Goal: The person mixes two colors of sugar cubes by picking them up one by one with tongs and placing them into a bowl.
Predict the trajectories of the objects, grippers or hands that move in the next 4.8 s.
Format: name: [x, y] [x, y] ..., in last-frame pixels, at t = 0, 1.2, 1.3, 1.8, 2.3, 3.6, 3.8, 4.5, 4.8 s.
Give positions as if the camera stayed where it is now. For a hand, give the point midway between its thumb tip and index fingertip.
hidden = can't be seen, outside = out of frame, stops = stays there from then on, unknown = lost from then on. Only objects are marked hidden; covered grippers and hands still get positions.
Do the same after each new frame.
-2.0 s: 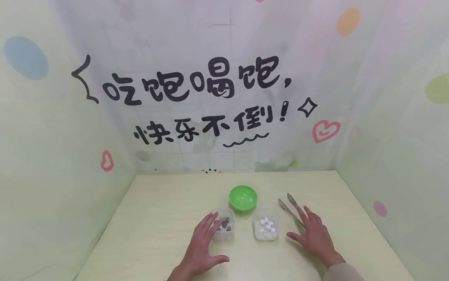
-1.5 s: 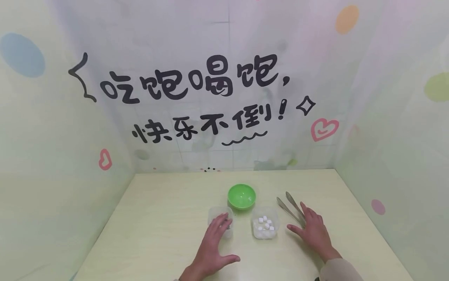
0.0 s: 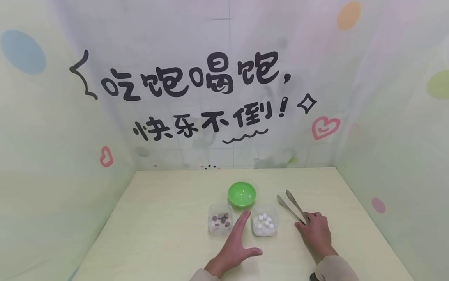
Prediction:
metal tongs: [294, 208] [299, 208] [299, 208] [299, 203] [295, 203] [284, 215] [282, 216] [278, 216] [276, 217]
left hand: [249, 230] [249, 221] [249, 220] [251, 217] [253, 215] unknown
right hand: [295, 218] [300, 215] [300, 215] [299, 211] [295, 211] [285, 220] [284, 221] [279, 218] [277, 218]

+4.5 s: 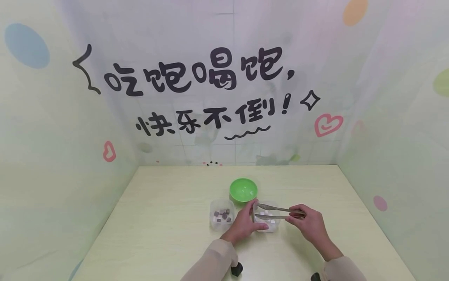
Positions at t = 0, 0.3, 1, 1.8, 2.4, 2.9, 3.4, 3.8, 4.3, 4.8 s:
metal tongs: [280, 212] [278, 213] [276, 214] [275, 215] [279, 210] [281, 204] [279, 199] [272, 196] [269, 193] [268, 194]
white sugar cube: hidden hidden hidden [261, 215] [262, 208] [263, 200] [261, 194] [255, 190] [252, 189] [247, 196]
right hand: [281, 215] [278, 215] [275, 215] [275, 217] [280, 213] [282, 208] [279, 202] [272, 199] [268, 196] [267, 196]

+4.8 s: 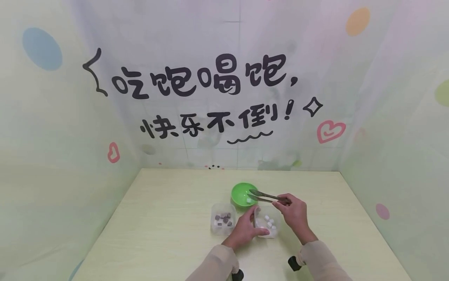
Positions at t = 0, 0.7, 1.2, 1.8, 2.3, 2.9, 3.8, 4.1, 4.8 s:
metal tongs: [270, 198] [275, 199] [280, 202] [285, 210] [282, 217] [280, 219] [280, 219] [278, 220] [281, 217]
right hand: [269, 201] [274, 202] [281, 205] [286, 210] [282, 215] [278, 217] [279, 217] [277, 219] [281, 214]

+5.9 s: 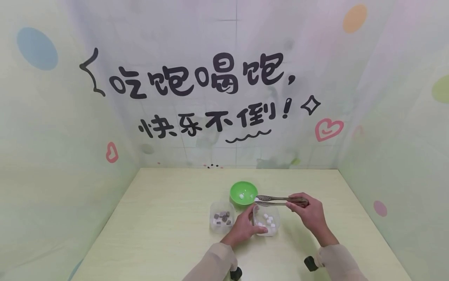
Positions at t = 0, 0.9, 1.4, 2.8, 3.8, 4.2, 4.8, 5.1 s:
metal tongs: [281, 201] [275, 196] [275, 196] [283, 213] [280, 217] stops
white sugar cube: [257, 199] [253, 193] [240, 195] stops
right hand: [281, 201] [274, 196] [274, 196] [284, 213] [278, 215] stops

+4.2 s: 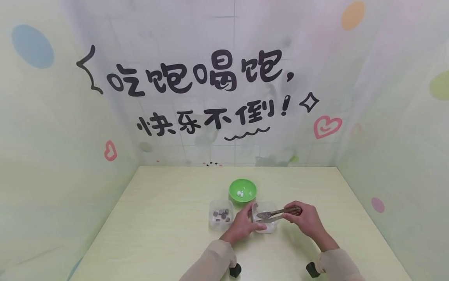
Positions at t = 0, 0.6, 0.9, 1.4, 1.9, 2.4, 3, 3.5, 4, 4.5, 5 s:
metal tongs: [278, 214] [277, 215] [278, 214] [280, 208] [282, 202] [275, 195] [269, 188] [267, 187] [268, 187] [272, 193] [278, 198]
white sugar cube: hidden [262, 219] [260, 217] [260, 209] [260, 201] [254, 194] [250, 188] [248, 187] [244, 192] stops
right hand: [277, 212] [276, 213] [277, 213] [280, 208] [282, 202] [274, 194] [268, 188] [266, 187] [268, 188] [272, 193] [278, 198]

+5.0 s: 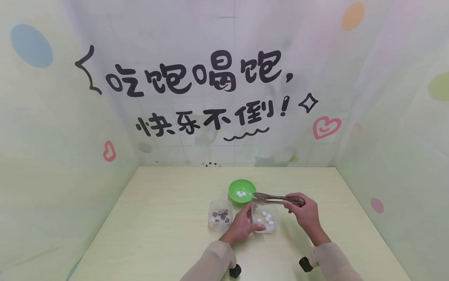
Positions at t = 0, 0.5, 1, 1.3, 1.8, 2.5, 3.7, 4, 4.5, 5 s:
metal tongs: [277, 199] [279, 204] [279, 209] [278, 212] [277, 215] [276, 215] [278, 203] [277, 198] [272, 194] [267, 189]
white sugar cube: hidden hidden hidden hidden hidden [263, 217] [261, 203] [258, 199] [254, 193] [250, 189]
right hand: [278, 199] [280, 204] [279, 208] [279, 211] [276, 213] [275, 214] [278, 203] [276, 198] [272, 194] [267, 189]

